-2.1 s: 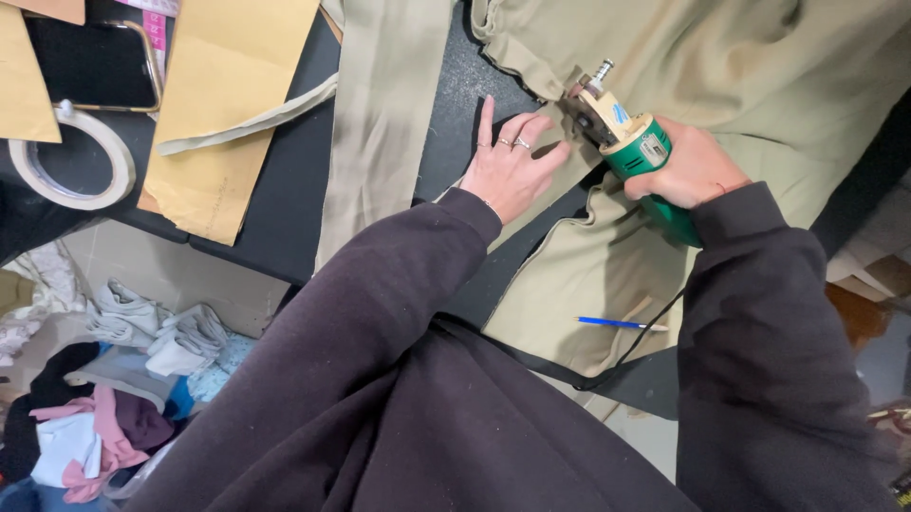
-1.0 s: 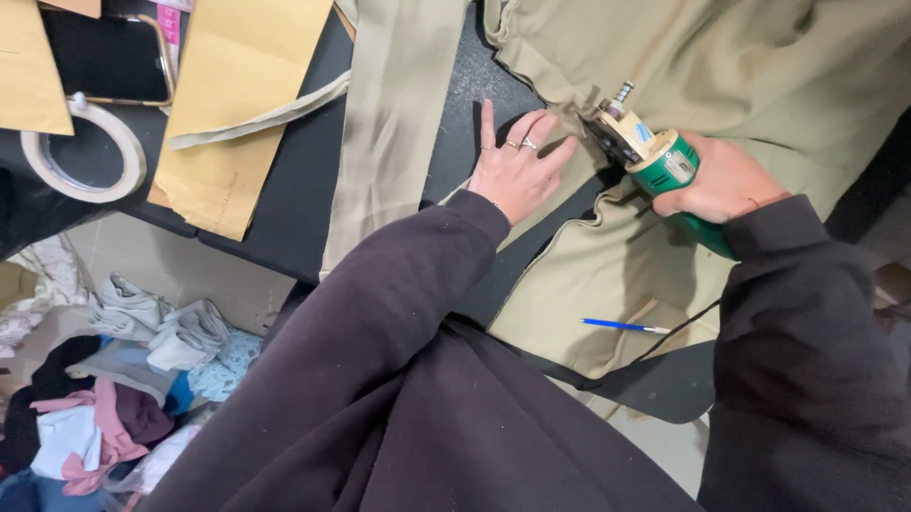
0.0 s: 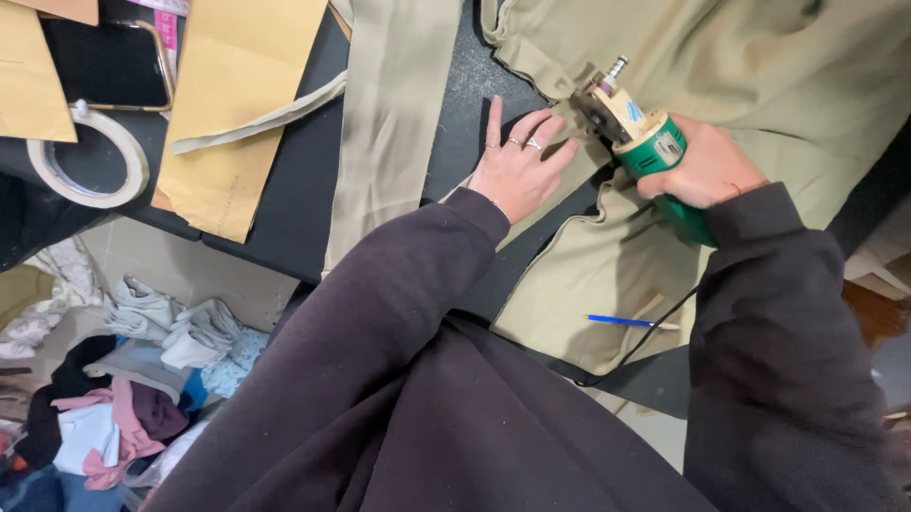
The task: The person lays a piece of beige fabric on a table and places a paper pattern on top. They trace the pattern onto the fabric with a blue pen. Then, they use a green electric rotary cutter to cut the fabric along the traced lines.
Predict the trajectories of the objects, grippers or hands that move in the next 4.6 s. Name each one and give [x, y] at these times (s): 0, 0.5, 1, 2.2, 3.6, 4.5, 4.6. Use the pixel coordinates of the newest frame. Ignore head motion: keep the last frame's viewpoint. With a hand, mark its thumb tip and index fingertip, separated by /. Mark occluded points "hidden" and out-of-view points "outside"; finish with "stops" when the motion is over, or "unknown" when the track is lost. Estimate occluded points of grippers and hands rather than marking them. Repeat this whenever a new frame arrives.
green electric rotary cutter: [648, 146] [631, 133] [623, 126] [628, 162] [632, 201] [639, 220] [637, 215]
large beige fabric: [719, 92] [712, 91] [716, 95] [712, 117] [731, 148] [743, 160] [743, 156]
beige fabric strip: [555, 196] [555, 196] [555, 196] [530, 186] [494, 216] [503, 236] [500, 233]
left hand: [553, 172]/[570, 142] [550, 173]/[566, 145] [553, 168]/[564, 143] [527, 106]/[532, 98] [585, 66]/[556, 63] [574, 165]/[557, 158] [568, 168]/[552, 153]
right hand: [645, 190]/[643, 139] [630, 177]/[634, 128] [618, 170]/[628, 126] [622, 203]/[628, 158] [614, 234]/[632, 182] [614, 248]/[635, 192] [614, 247]/[633, 195]

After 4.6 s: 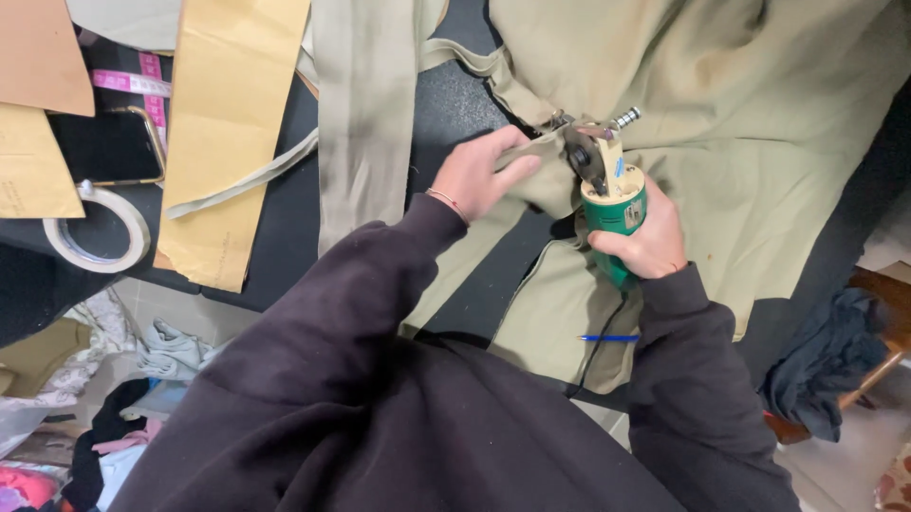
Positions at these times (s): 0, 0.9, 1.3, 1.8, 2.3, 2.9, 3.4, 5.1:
green electric rotary cutter: [613, 202] [600, 209] [596, 206] [588, 204] [582, 219] [559, 203] [545, 167] [531, 173]
large beige fabric: [705, 131] [698, 127] [695, 130] [689, 136] [686, 129] [672, 125] [663, 116] [682, 125]
beige fabric strip: [484, 235] [465, 234] [463, 244] [463, 251] [435, 231] [431, 247] [422, 239] [409, 248]
left hand: [535, 163]/[520, 151] [533, 146]/[520, 135] [526, 153]/[512, 147] [513, 151]/[508, 141] [463, 100]/[455, 93] [473, 134]/[464, 125] [470, 137]/[469, 129] [450, 146]/[446, 138]
right hand: [594, 236]/[608, 183] [586, 243]/[596, 190] [583, 242]/[591, 187] [577, 241]/[583, 185] [578, 258]/[588, 201] [553, 245]/[557, 184] [539, 209]/[544, 145] [521, 214]/[529, 154]

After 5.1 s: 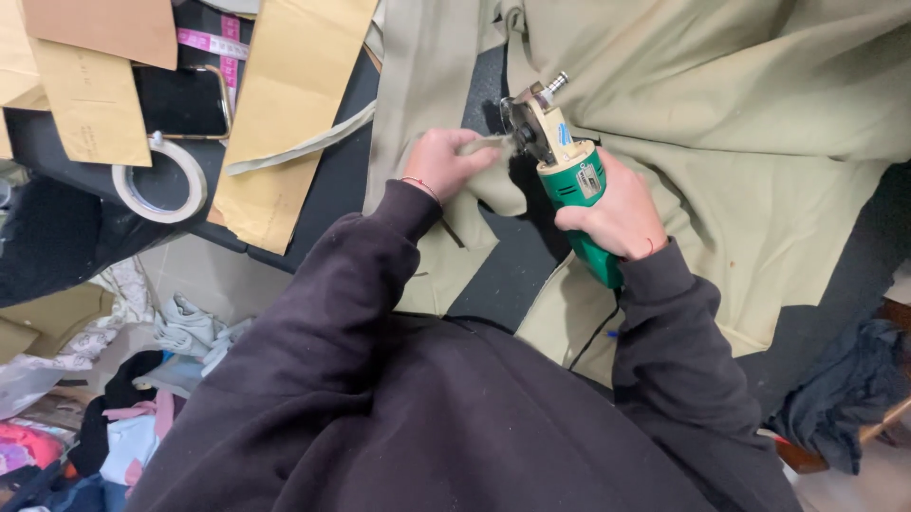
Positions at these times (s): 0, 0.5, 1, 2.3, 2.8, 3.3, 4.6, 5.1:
green electric rotary cutter: [572, 178] [722, 332] [686, 453] [636, 474] [640, 453] [640, 427] [661, 379] [670, 362]
large beige fabric: [705, 128] [705, 128] hidden hidden [785, 266] [802, 263] stops
beige fabric strip: [458, 242] [463, 200] [467, 153] stops
right hand: [561, 217]/[571, 160] [677, 344]/[700, 311] [659, 464]/[677, 444] [615, 483]/[634, 461] [620, 471]/[642, 444] [623, 452]/[639, 420] [635, 398]/[652, 371] [646, 376]/[658, 360]

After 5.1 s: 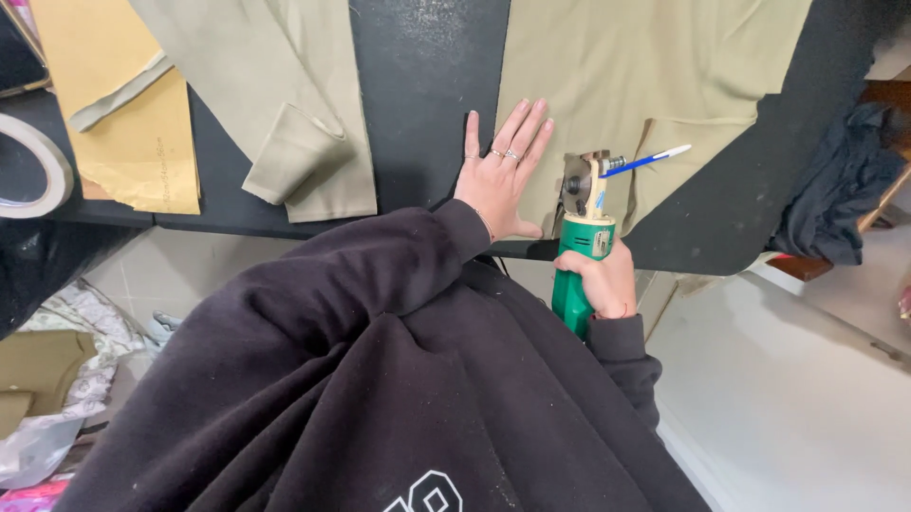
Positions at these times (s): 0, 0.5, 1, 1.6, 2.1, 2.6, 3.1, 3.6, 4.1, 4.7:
green electric rotary cutter: [585, 239] [590, 212] [600, 180] [608, 135] [617, 96] [620, 58] [627, 21] outside outside outside
left hand: [537, 235]/[548, 120] [537, 233]/[546, 119] [538, 231]/[548, 115] [537, 227]/[546, 109] [538, 222]/[546, 106] [537, 220]/[545, 103] [536, 219]/[543, 101] [538, 215]/[543, 98] [534, 213]/[541, 95] [522, 198]/[546, 164]
right hand: [564, 260]/[575, 240] [568, 235]/[577, 216] [577, 202]/[590, 183] [584, 160]/[590, 147] [591, 123]/[598, 110] [595, 89]/[599, 84] [602, 57]/[604, 58] [607, 13]/[608, 17] outside outside

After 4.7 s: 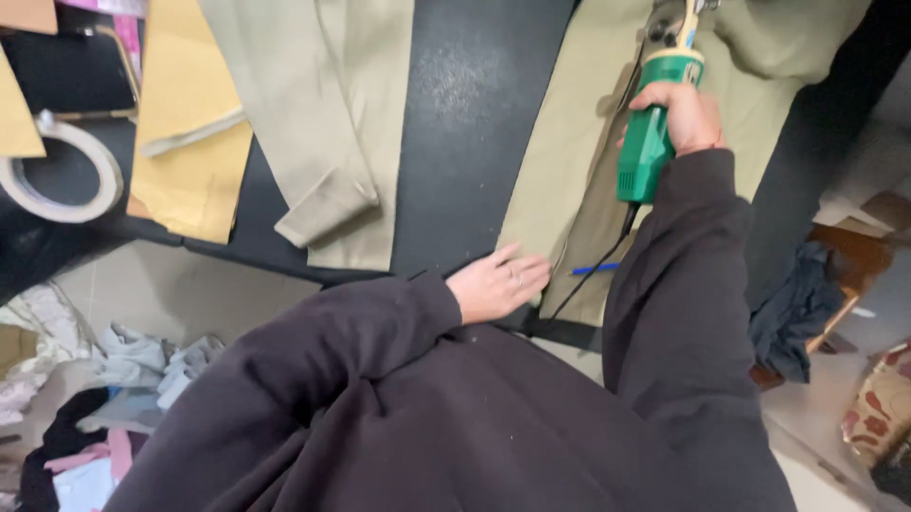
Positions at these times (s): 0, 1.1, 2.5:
green electric rotary cutter: [665, 81] [673, 111] [628, 68]
left hand: [517, 295]/[545, 271] [562, 154]/[592, 125] [566, 151]/[593, 125]
right hand: [644, 99]/[640, 104] [677, 154]/[668, 109] [632, 112]/[628, 69]

